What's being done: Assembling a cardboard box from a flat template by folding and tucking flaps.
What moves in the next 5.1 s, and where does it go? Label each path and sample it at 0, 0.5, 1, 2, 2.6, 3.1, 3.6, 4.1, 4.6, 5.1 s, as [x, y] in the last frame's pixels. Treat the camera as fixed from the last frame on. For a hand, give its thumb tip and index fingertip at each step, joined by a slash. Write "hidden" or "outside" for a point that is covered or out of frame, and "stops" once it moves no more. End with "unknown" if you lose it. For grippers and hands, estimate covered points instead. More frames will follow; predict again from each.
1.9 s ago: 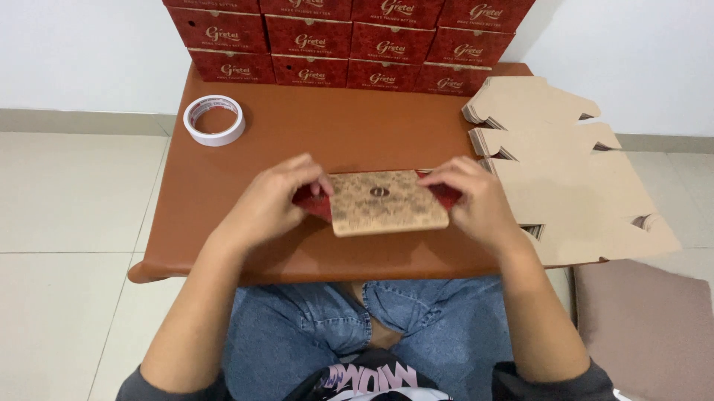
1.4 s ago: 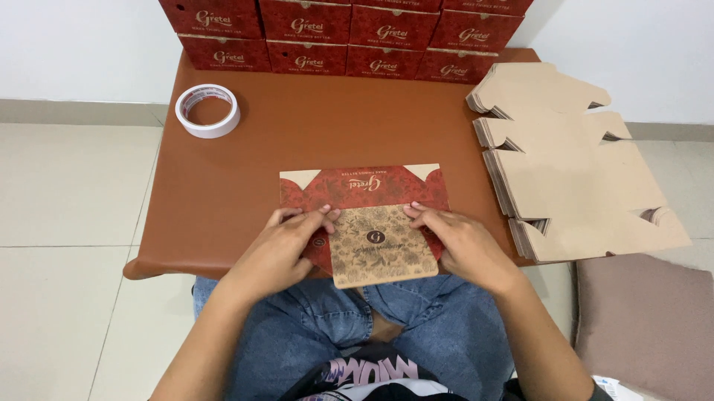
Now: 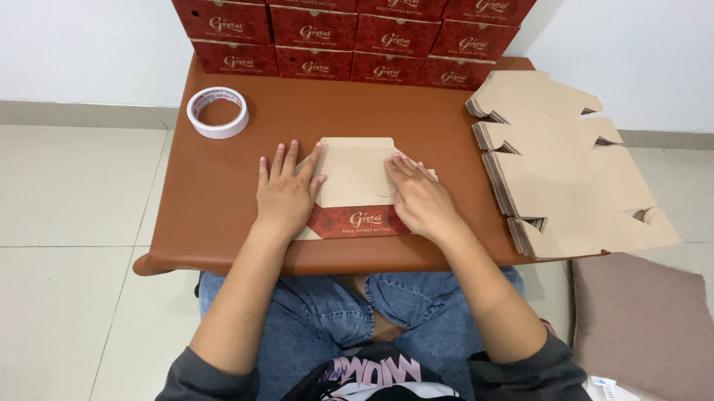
left hand: [323, 176]/[319, 149] [346, 197]/[342, 160] [345, 168]/[331, 126] [347, 174]/[342, 145] [347, 183]/[372, 150] [356, 183]/[360, 149] [358, 180]/[360, 146] [333, 191]/[287, 141] [356, 209]/[333, 167] [360, 184]/[334, 147]
right hand: [404, 194]/[388, 164] [350, 197]/[358, 165] [395, 176]/[391, 135] [356, 175]/[350, 141] [417, 193]/[439, 170] [370, 215]/[378, 179] [370, 168]/[385, 140] [365, 221]/[381, 180] stops

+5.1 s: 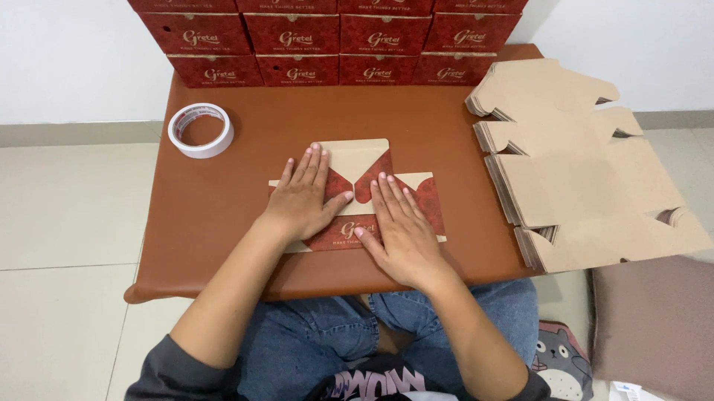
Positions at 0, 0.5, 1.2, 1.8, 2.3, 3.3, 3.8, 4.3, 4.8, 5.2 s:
left hand: [350, 194]/[323, 155] [340, 218]/[312, 154] [329, 167]/[330, 129] [352, 241]/[342, 195] [361, 245]/[348, 200] [337, 228]/[266, 174] [352, 230]/[332, 186] [327, 190]/[337, 144] [313, 205]/[275, 155] [343, 298]/[339, 234]
right hand: [356, 231]/[373, 185] [371, 225]/[374, 178] [393, 177]/[390, 135] [429, 171]/[430, 141] [361, 242]/[374, 197] [363, 242]/[381, 197] [363, 243]/[382, 197] [366, 241]/[376, 199] [391, 232]/[418, 188] [414, 275]/[419, 239]

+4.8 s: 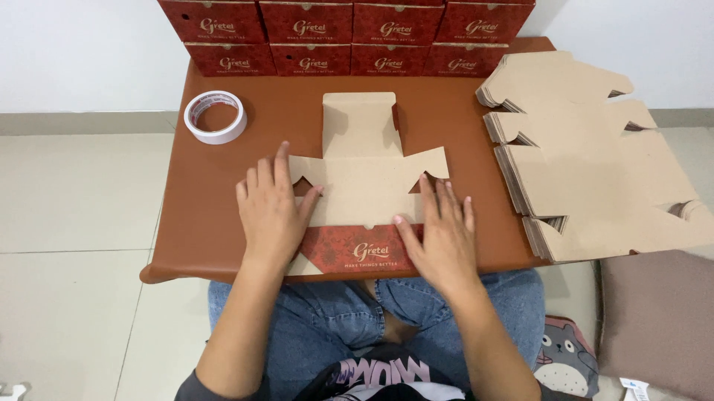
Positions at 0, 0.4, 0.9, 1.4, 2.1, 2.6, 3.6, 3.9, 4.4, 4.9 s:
left hand: [321, 194]/[285, 144] [350, 285]/[347, 222] [350, 280]/[339, 252] [363, 266]/[375, 219] [376, 263]/[383, 213] [352, 247]/[287, 207] [362, 204]/[336, 165] [368, 270]/[349, 206] [380, 294]/[381, 255] [368, 282]/[375, 260]
right hand: [398, 221]/[425, 178] [421, 263]/[425, 228] [441, 274]/[434, 248] [425, 249]/[429, 214] [385, 207]/[393, 174] [379, 266]/[388, 221] [380, 264]/[390, 219] [380, 264]/[392, 215] [445, 282]/[465, 251] [378, 301]/[387, 257]

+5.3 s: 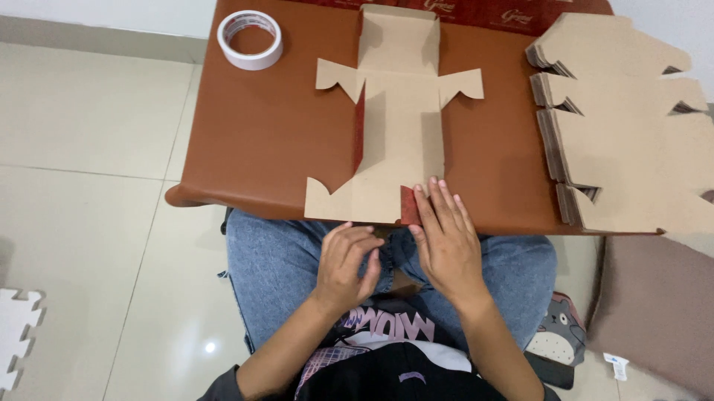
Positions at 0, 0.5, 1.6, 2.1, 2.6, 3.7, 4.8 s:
red and tan printed cardboard box: [400, 125] [398, 125] [398, 124] [404, 134] [402, 130] [401, 115] [415, 121]
left hand: [377, 252]/[381, 238] [371, 236]/[361, 197] [378, 237]/[366, 197] [367, 234]/[362, 183] [443, 215]/[458, 201] [409, 161]/[413, 165] [351, 149]/[365, 148]
right hand: [410, 224]/[416, 187] [408, 225]/[414, 189] [429, 231]/[422, 194] [473, 206]/[522, 169] [469, 236]/[480, 214] [465, 190]/[463, 186] [470, 214]/[466, 207]

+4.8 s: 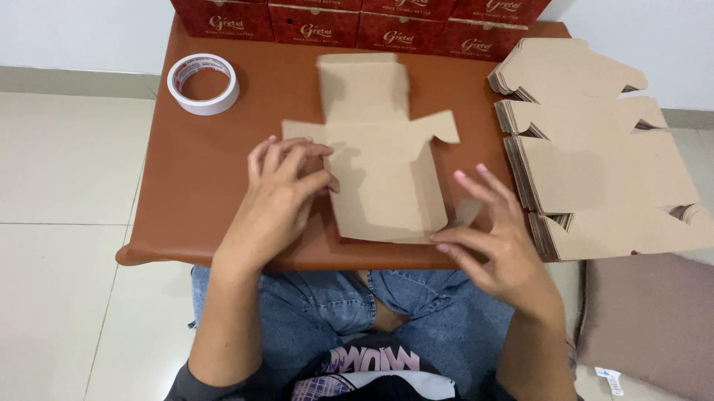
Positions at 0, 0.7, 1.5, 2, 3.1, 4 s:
red and tan printed cardboard box: [376, 162] [373, 162] [383, 160] [385, 159] [403, 169] [395, 154]
left hand: [314, 194]/[328, 191] [391, 256]/[394, 249] [347, 231]/[347, 229] [353, 232]/[354, 230] [444, 290]/[450, 248] [398, 224]/[395, 219]
right hand: [440, 249]/[435, 243] [419, 210]/[395, 198] [393, 211]/[392, 212] [390, 210]/[389, 214] [471, 185]/[481, 157] [449, 199]/[438, 198]

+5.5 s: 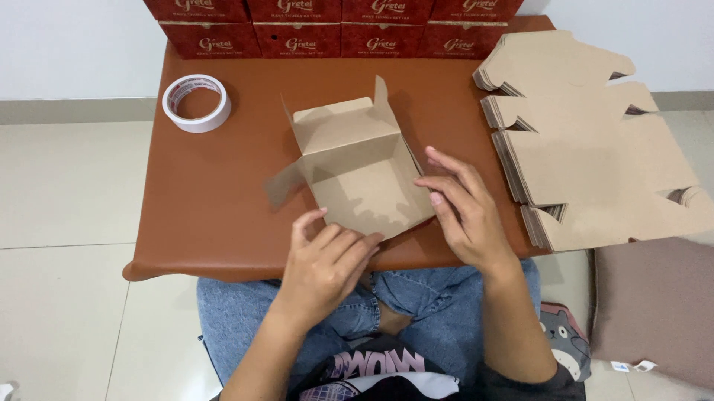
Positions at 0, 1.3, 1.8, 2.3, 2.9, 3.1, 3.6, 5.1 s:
red and tan printed cardboard box: [359, 170] [360, 169] [365, 169] [380, 162] [385, 168] [383, 165] [383, 153] [390, 182]
left hand: [374, 245]/[379, 235] [342, 216]/[338, 220] [365, 225]/[371, 208] [338, 199]/[359, 184] [345, 187]/[320, 151] [333, 164]/[315, 144] [299, 65]/[306, 82] [338, 218]/[345, 157]
right hand: [436, 191]/[415, 183] [390, 239]/[394, 240] [391, 240]/[395, 241] [357, 261]/[354, 223] [457, 198]/[452, 161] [468, 186]/[463, 147] [471, 62]/[452, 73] [447, 193]/[439, 146]

